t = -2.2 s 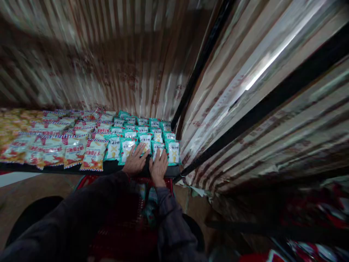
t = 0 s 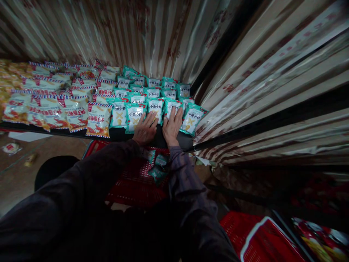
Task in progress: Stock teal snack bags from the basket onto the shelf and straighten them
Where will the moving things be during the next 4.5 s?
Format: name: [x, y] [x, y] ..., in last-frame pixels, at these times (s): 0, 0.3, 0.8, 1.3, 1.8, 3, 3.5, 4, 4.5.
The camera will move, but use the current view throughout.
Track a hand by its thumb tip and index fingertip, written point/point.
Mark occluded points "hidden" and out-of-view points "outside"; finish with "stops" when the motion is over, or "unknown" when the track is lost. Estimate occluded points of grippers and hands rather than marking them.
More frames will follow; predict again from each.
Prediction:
left hand: [156, 130]/[158, 120] [156, 129]/[159, 121] [156, 130]/[160, 121] [156, 135]/[162, 128] stops
right hand: [165, 118]/[173, 109] [166, 119]/[173, 110] [166, 124]/[173, 115] [183, 126]/[195, 119] [183, 124]/[191, 116] [173, 124]/[182, 117] [171, 122]/[176, 122] [172, 118]/[176, 116] [171, 120]/[188, 113]

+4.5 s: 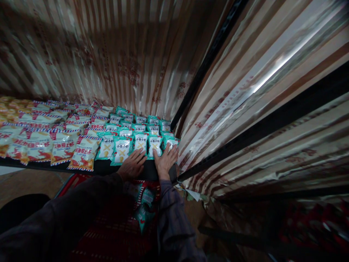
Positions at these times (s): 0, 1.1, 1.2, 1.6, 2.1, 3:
left hand: [143, 166]/[147, 158] [142, 166]/[146, 158] [142, 166]/[146, 159] [142, 172]/[146, 163] [130, 188]/[138, 176] [109, 180]/[115, 167]
right hand: [155, 150]/[169, 144] [154, 152]/[163, 144] [154, 153]/[163, 145] [155, 163]/[162, 155] [142, 179]/[148, 168] [123, 175]/[128, 164]

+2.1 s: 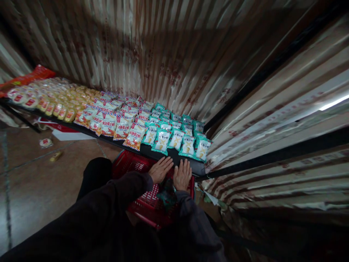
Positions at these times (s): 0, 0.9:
left hand: [166, 172]/[173, 165] [151, 162]/[156, 153]
right hand: [177, 167]/[181, 160] [162, 161]/[165, 153]

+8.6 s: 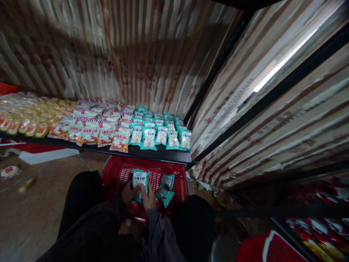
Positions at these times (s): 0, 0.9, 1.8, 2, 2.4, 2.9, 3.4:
teal snack bag: [140, 184] [154, 172] [167, 157] [168, 149] [165, 143] stops
right hand: [143, 185]/[144, 178] [158, 177]/[159, 172] [170, 162]/[171, 157] [171, 154]/[172, 150] [169, 147]/[170, 144] [168, 145]/[171, 142] [165, 146]/[170, 140]

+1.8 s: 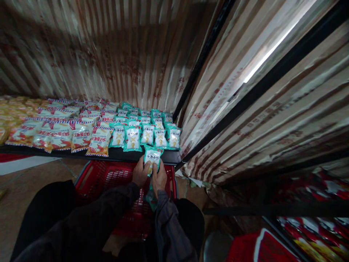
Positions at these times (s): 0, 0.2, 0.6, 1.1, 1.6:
teal snack bag: [152, 159] [153, 150] [151, 143] stops
left hand: [148, 161]/[148, 156] [149, 153]/[146, 146] [148, 148]/[144, 139] [147, 151]/[147, 142] [147, 151]/[148, 143]
right hand: [156, 164]/[158, 158] [157, 155]/[159, 150] [155, 148]/[157, 144] [154, 145]/[158, 141] [150, 147]/[157, 140]

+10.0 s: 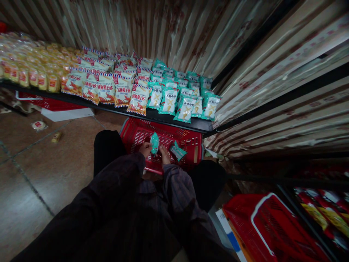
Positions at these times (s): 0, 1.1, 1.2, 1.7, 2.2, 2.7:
teal snack bag: [154, 143] [158, 145] [159, 144] [162, 138] [165, 128] [162, 115]
left hand: [153, 147]/[152, 145] [160, 145]/[156, 145] [160, 146]/[156, 145] [162, 140]/[159, 140] [164, 127]/[163, 128] [159, 117]/[155, 107]
right hand: [160, 147]/[159, 145] [163, 146]/[159, 145] [164, 146]/[159, 145] [168, 138]/[164, 141] [171, 131]/[169, 128] [165, 119]/[168, 115]

